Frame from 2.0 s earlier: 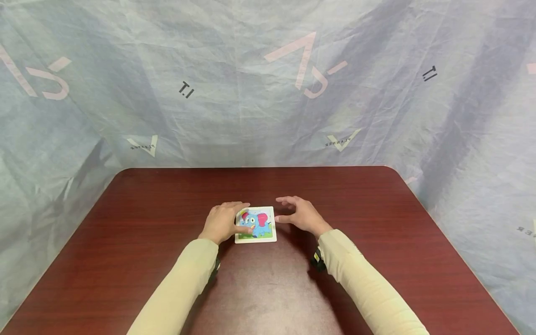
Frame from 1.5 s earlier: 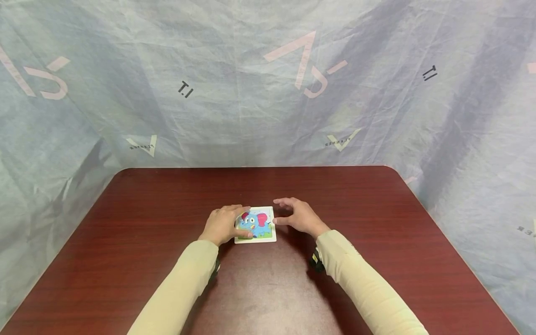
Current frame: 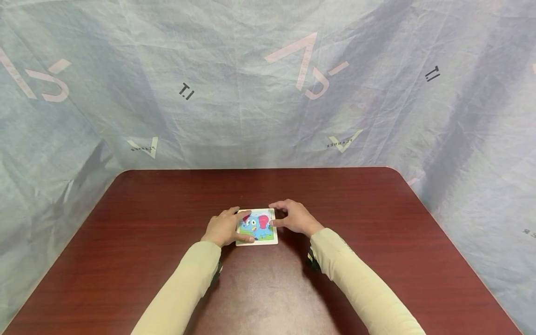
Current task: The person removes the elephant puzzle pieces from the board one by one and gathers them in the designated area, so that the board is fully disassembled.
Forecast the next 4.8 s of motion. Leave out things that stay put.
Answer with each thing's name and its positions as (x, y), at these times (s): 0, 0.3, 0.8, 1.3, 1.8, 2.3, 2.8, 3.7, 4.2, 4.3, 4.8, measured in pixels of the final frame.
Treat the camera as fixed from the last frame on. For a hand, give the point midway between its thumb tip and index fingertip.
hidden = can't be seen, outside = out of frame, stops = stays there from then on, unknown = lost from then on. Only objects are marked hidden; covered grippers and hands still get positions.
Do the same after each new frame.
pink and white corner puzzle piece: (268, 215) (268, 215) (268, 215) (267, 215) (268, 215) (267, 216) (267, 216) (267, 215) (268, 213) (268, 213) (280, 208)
right hand: (273, 216) (272, 214) (271, 216) (270, 217) (270, 218) (271, 218) (272, 217) (273, 217) (273, 214) (273, 214) (285, 209)

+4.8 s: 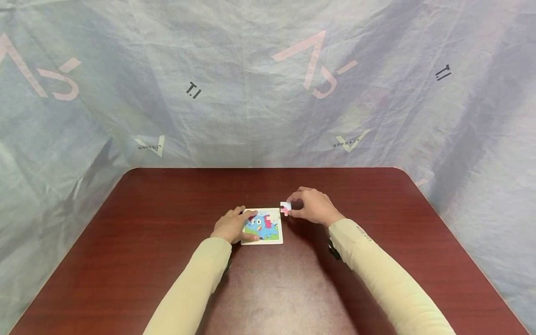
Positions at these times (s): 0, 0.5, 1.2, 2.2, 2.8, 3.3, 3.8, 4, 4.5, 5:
pink and white corner puzzle piece: (286, 207) (296, 210) (298, 213) (296, 214) (296, 214) hidden hidden hidden hidden hidden
right hand: (291, 209) (301, 211) (303, 216) (303, 212) (295, 214) (284, 219) (279, 223) stops

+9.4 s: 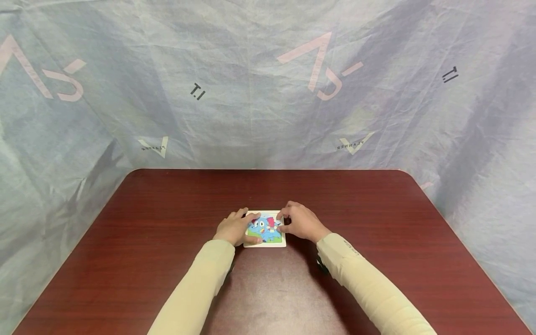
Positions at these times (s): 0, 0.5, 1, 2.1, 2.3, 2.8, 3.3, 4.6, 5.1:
pink and blue edge puzzle piece: (275, 223) (275, 223) (276, 220) (302, 213) (307, 212) (318, 214) stops
right hand: (280, 226) (280, 227) (281, 223) (308, 214) (313, 214) (324, 216) (327, 218) (323, 216) (313, 219)

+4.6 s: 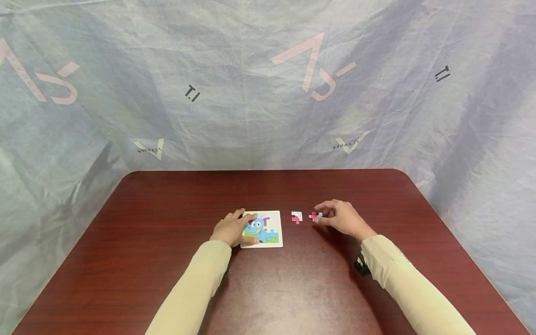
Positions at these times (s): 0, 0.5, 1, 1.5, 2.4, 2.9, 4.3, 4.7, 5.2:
right hand: (319, 215) (309, 219) (297, 225) (288, 231) (276, 236) (276, 236) (276, 243) (277, 243) (283, 238)

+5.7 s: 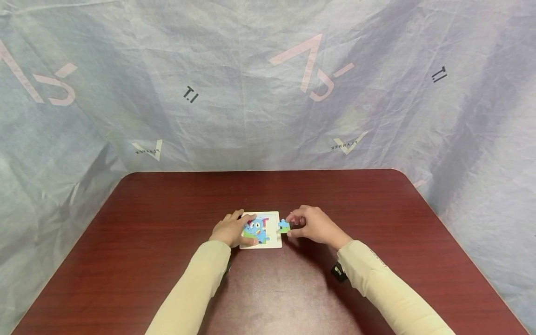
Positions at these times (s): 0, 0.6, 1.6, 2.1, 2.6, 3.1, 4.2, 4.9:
blue and green corner puzzle piece: (284, 227) (305, 217) (333, 213) (337, 216) stops
right hand: (290, 230) (312, 219) (339, 214) (343, 218) (341, 220) (339, 216) (301, 216) (278, 223)

